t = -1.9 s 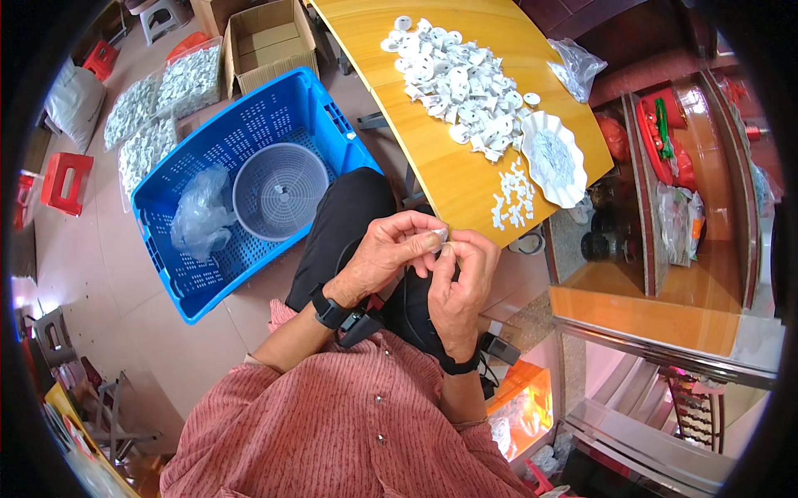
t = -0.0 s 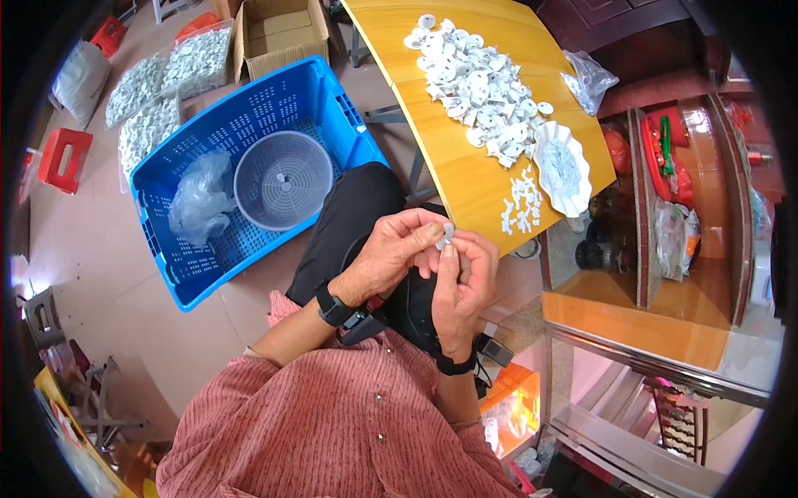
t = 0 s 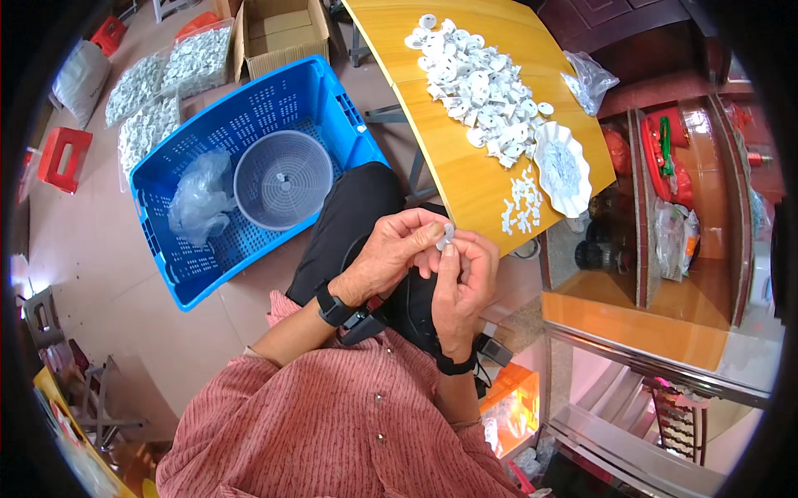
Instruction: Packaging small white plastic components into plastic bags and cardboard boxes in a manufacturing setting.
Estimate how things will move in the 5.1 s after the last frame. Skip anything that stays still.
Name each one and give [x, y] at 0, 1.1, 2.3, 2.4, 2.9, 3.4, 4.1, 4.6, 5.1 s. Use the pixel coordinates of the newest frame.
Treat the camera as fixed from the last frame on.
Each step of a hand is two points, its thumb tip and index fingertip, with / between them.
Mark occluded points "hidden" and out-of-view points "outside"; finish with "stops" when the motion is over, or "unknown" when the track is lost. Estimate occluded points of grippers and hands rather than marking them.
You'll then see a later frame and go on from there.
white round plastic disc: [446, 235] [437, 235] [436, 239] [436, 240] [433, 249] [430, 253] [305, 185] [311, 189] [321, 194]
left hand: [435, 224]/[450, 225] [429, 223]/[446, 225] [423, 224]/[447, 226] [423, 225]/[447, 227] [430, 235]/[446, 233] [425, 235]/[442, 237] [294, 178]/[303, 182] [300, 179]/[307, 178] [448, 155]/[448, 147]
right hand: [449, 249]/[456, 244] [450, 248]/[457, 246] [448, 251]/[457, 248] [446, 251]/[456, 248] [442, 255]/[449, 251] [442, 256]/[447, 257] [427, 260]/[433, 261] [486, 259]/[493, 259] [499, 261]/[504, 260]

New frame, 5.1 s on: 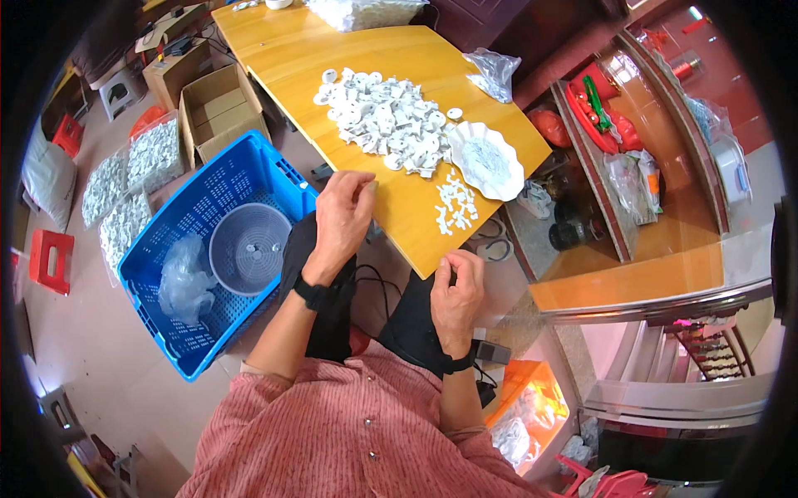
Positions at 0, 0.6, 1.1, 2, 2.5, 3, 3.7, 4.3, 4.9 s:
white round plastic disc: [393, 162] hidden hidden [397, 239] [394, 248] [395, 250] stops
small white plastic pin: hidden [449, 236] [448, 246] [443, 260] [404, 258] [399, 260] hidden hidden hidden
left hand: [370, 185]/[369, 178] [398, 174]/[398, 155] [407, 185]/[401, 168] [380, 226]/[400, 224] [376, 237]/[396, 237] [375, 243]/[394, 239] [391, 258]/[400, 247] [391, 259]/[401, 250] [379, 250]/[393, 245]
right hand: [448, 263]/[452, 260] [455, 260]/[456, 237] [455, 267]/[455, 247] [447, 266]/[451, 264] [409, 266]/[417, 263] [402, 264]/[411, 260] [407, 269]/[416, 263] [402, 269]/[411, 265] [404, 267]/[409, 263]

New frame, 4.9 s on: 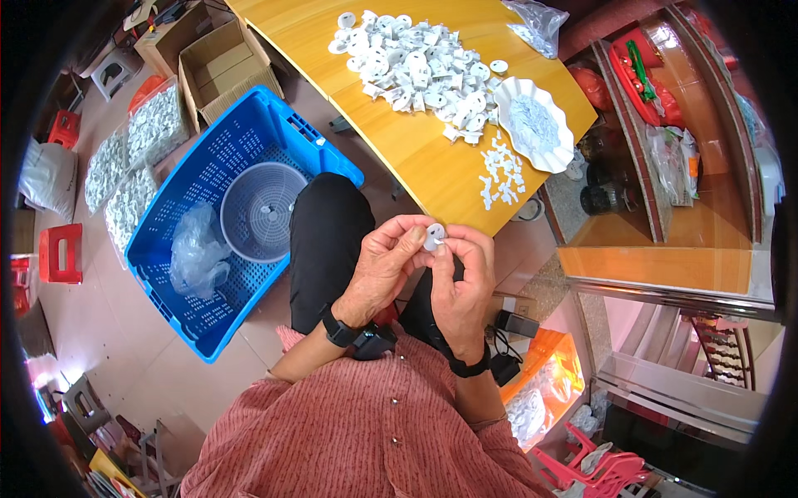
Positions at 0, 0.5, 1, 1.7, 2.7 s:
white round plastic disc: [434, 237] [435, 239] [432, 238] [427, 243] [401, 233]
left hand: [413, 228]/[430, 221] [418, 234]/[431, 226] [413, 230]/[429, 224] [411, 238]/[424, 229] [387, 226]/[397, 218]
right hand: [443, 250]/[449, 245] [440, 251]/[448, 248] [442, 253]/[449, 249] [435, 252]/[442, 248] [408, 242]/[412, 239]

